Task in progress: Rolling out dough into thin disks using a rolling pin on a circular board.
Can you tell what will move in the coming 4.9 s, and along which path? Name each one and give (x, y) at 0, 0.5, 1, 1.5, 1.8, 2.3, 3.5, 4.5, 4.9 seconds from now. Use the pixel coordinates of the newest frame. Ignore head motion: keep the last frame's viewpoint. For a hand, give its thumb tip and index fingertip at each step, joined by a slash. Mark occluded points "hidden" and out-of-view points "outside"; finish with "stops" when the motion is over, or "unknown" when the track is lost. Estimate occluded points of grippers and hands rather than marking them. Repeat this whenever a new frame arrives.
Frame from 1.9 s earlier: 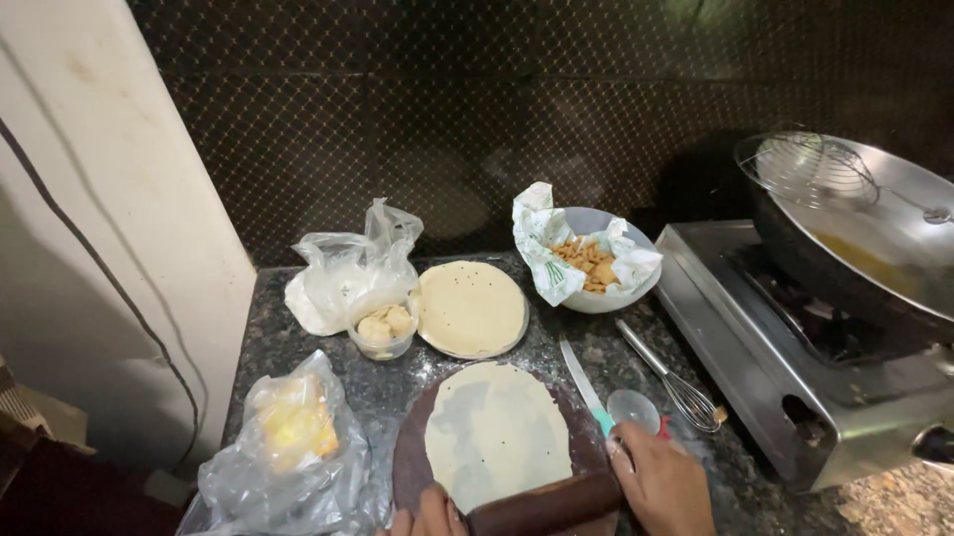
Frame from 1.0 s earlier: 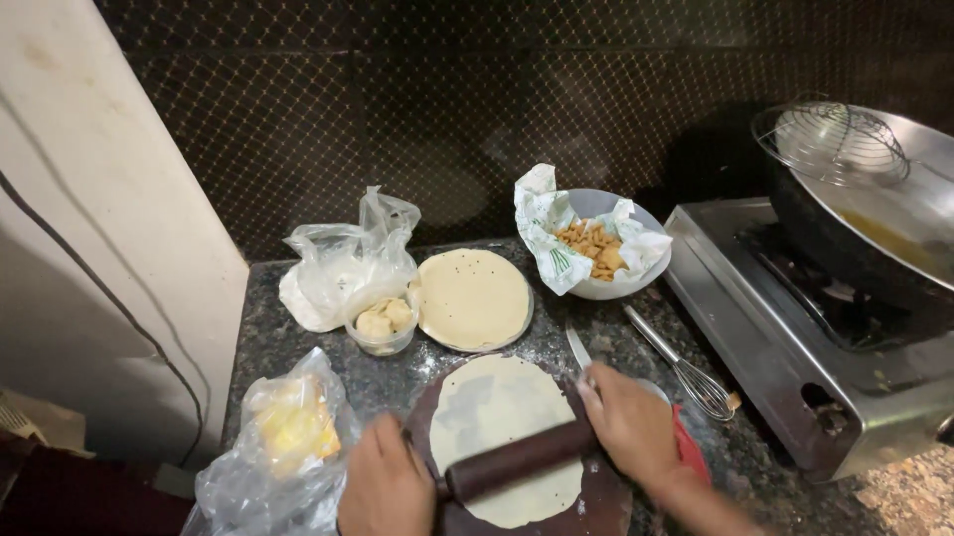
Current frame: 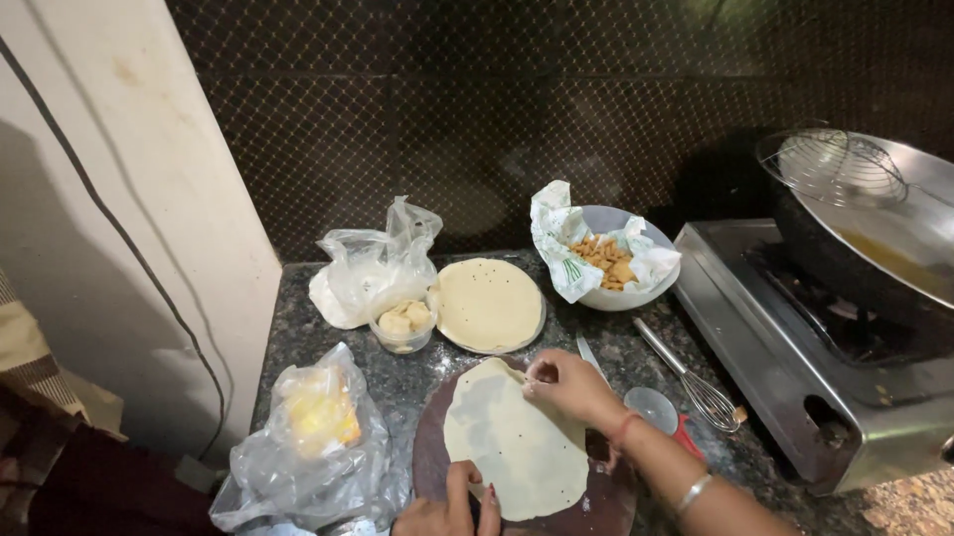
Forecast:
dark wooden rolling pin: (555, 533) outside outside (531, 409) (532, 371) (541, 462) (510, 425) (553, 486) (547, 502)
thin dough disk: (516, 439) (551, 403) (522, 442) (520, 429) (519, 426) (525, 431) (519, 451) (550, 444) (568, 336)
left hand: (485, 490)/(468, 478) (476, 496)/(474, 489) (465, 503)/(459, 499) (449, 343)/(436, 328) (460, 311)/(464, 297) (457, 426)/(442, 419) (414, 387)/(401, 374) (454, 396)/(432, 403) (468, 420)/(446, 418)
right hand: (533, 398)/(540, 388) (561, 333)/(541, 328) (631, 429)/(623, 441) (597, 385)/(608, 384) (597, 336)/(600, 333) (621, 437)/(626, 431) (568, 386)/(580, 381) (570, 409)/(562, 409) (582, 327)/(568, 310)

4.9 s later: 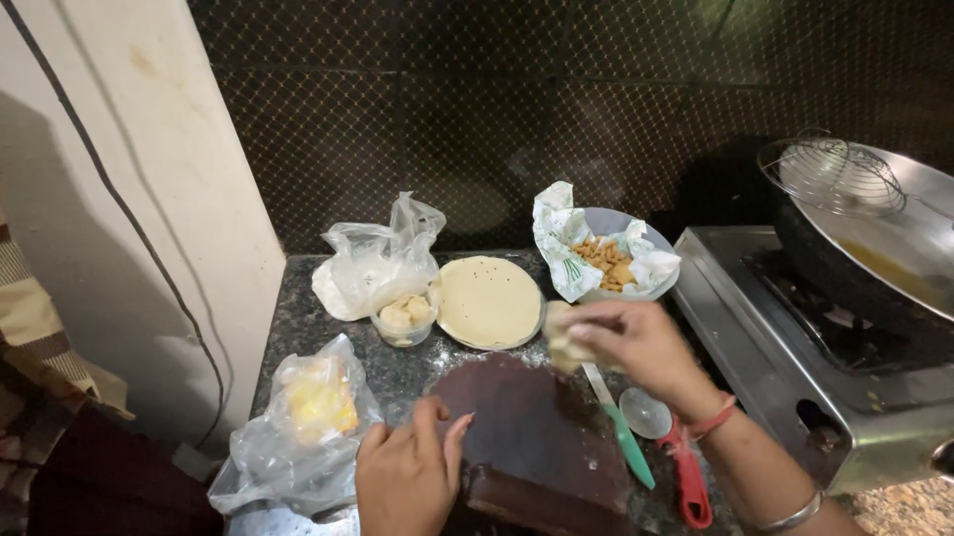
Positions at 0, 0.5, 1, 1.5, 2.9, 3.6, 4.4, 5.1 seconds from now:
dark wooden rolling pin: (540, 503) (516, 463) (502, 375) (529, 449) (507, 397) (482, 413) (505, 473) (512, 390)
thin dough disk: (566, 339) (510, 425) stops
left hand: (465, 419)/(443, 417) (420, 419)/(391, 409) (415, 331)/(409, 318) (451, 436)/(434, 404) (402, 375)/(390, 358) (365, 404)/(349, 386) (386, 494)/(378, 484) (405, 372)/(399, 361)
right hand: (581, 330)/(568, 314) (587, 434)/(586, 434) (551, 318)/(559, 320) (601, 400)/(596, 400) (550, 329)/(553, 326) (537, 348)/(539, 338) (575, 417)/(569, 397) (557, 320)/(554, 316)

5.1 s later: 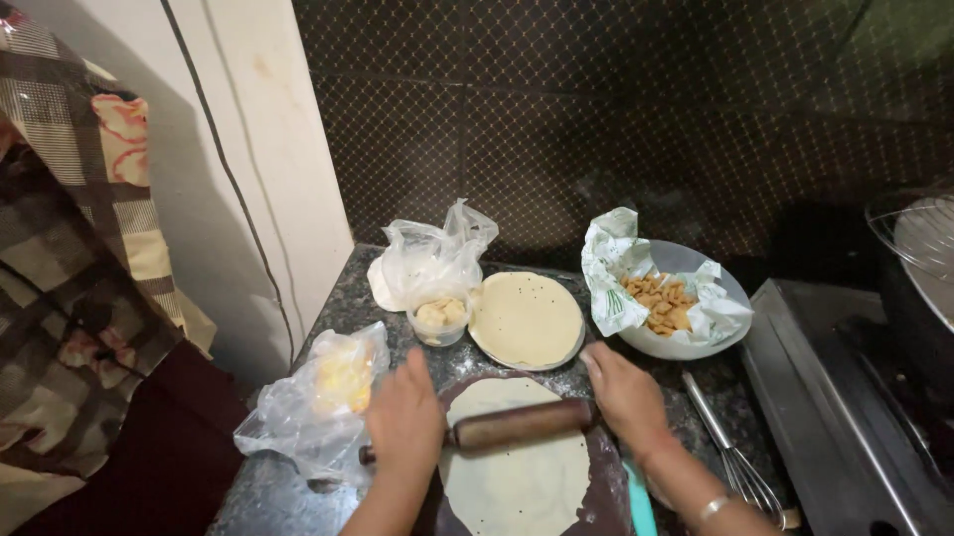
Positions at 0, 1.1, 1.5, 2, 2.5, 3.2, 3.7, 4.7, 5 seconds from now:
dark wooden rolling pin: (523, 424) outside outside outside outside (521, 435) (522, 421) (534, 437) (537, 416)
thin dough disk: (514, 459) (514, 460) (513, 466) (522, 470) (485, 426) (509, 454) stops
left hand: (420, 379)/(417, 367) outside (496, 529)/outside (497, 532)/outside outside (435, 373)/(425, 388) (438, 361)/(417, 359) (446, 390)/(433, 388) (454, 359)/(443, 354)
right hand: (589, 361)/(589, 356) (614, 453)/(613, 443) (524, 404)/(531, 383) (550, 397)/(535, 383) (565, 441)/(519, 434) (597, 402)/(604, 395) (594, 385)/(601, 379) (613, 391)/(618, 389) (613, 372)/(609, 368)

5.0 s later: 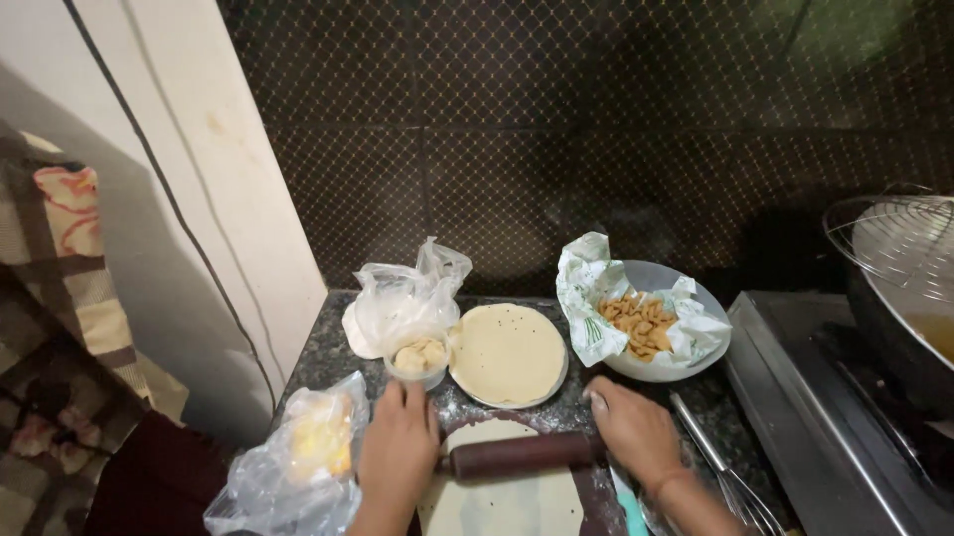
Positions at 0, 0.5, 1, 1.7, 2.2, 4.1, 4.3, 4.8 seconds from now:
dark wooden rolling pin: (522, 454) (531, 522) (487, 507) (478, 513) outside (465, 482) (456, 455) (502, 530)
thin dough disk: (501, 494) (492, 485) (497, 483) (492, 486) (500, 492) (487, 477) (490, 481) (492, 488)
left hand: (430, 404)/(419, 399) (432, 502)/(401, 495) (376, 478)/(359, 509) (365, 493)/(357, 492) outside (351, 468)/(346, 444) (346, 429)/(342, 399) unknown
right hand: (596, 398)/(592, 394) (628, 495)/(626, 477) (579, 459)/(585, 438) (554, 463)/(561, 438) (597, 514)/(600, 488) (523, 426)/(535, 396) (513, 388)/(522, 367) (565, 497)/(563, 445)

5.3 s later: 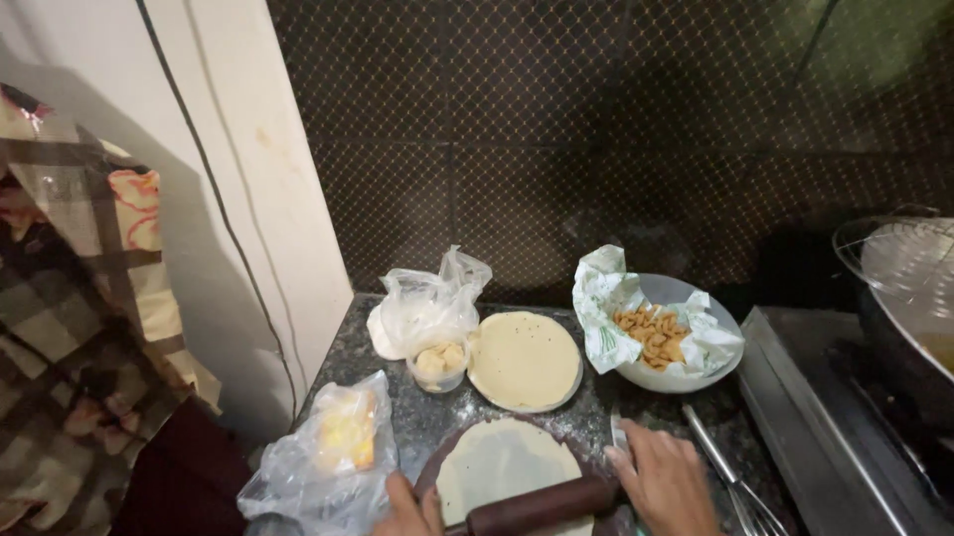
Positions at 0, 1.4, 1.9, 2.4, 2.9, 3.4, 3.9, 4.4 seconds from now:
dark wooden rolling pin: (540, 509) (496, 523) (486, 511) (541, 521) (523, 437) (554, 526) (506, 501) (491, 475)
left hand: (430, 496)/(395, 475) (377, 502)/(362, 477) (374, 485)/(365, 469) (434, 494)/(417, 471) (426, 391)/(423, 370) (443, 505)/(433, 481) (392, 477)/(380, 444) (383, 443)/(381, 420)
right hand: (609, 454)/(621, 419) (571, 458)/(575, 437) (551, 448)/(557, 429) (612, 465)/(618, 444) (573, 377)/(580, 373) (639, 491)/(635, 478) (565, 448)/(571, 437) (549, 416)/(555, 409)

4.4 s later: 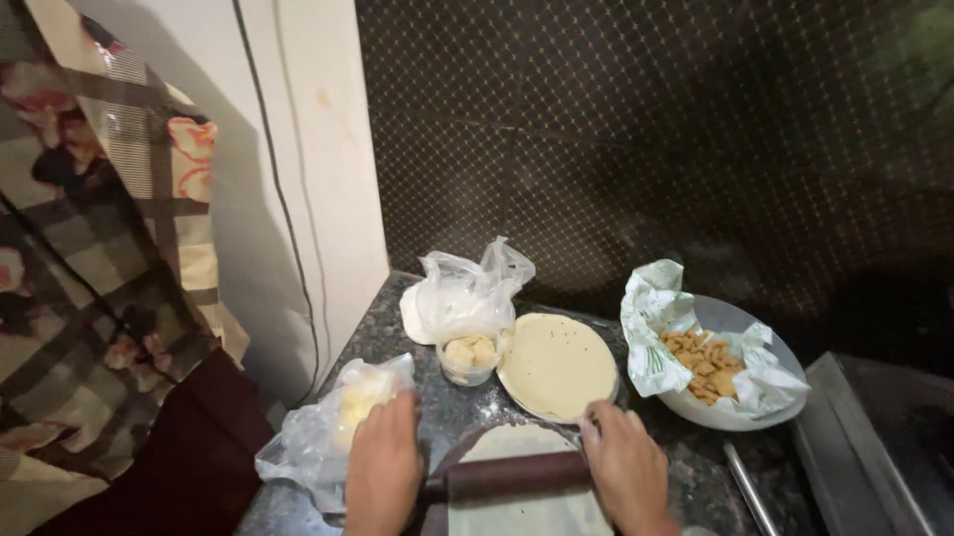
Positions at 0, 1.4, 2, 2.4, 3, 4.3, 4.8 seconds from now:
dark wooden rolling pin: (519, 475) (537, 430) outside (577, 489) outside (675, 479) (669, 486)
thin dough disk: (528, 500) (528, 492) (532, 504) (544, 512) (535, 501) (538, 517) (538, 520)
left hand: (412, 423)/(414, 399) (447, 371)/(449, 352) (476, 529)/(479, 498) (483, 433)/(480, 405) (508, 526)/(499, 493) (508, 443)/(491, 430) (513, 437)/(506, 435)
right hand: (587, 424)/(593, 418) (601, 376)/(605, 371) (680, 529)/(684, 518) (656, 437)/(663, 440) (695, 534)/(694, 526) outside/(752, 531) outside

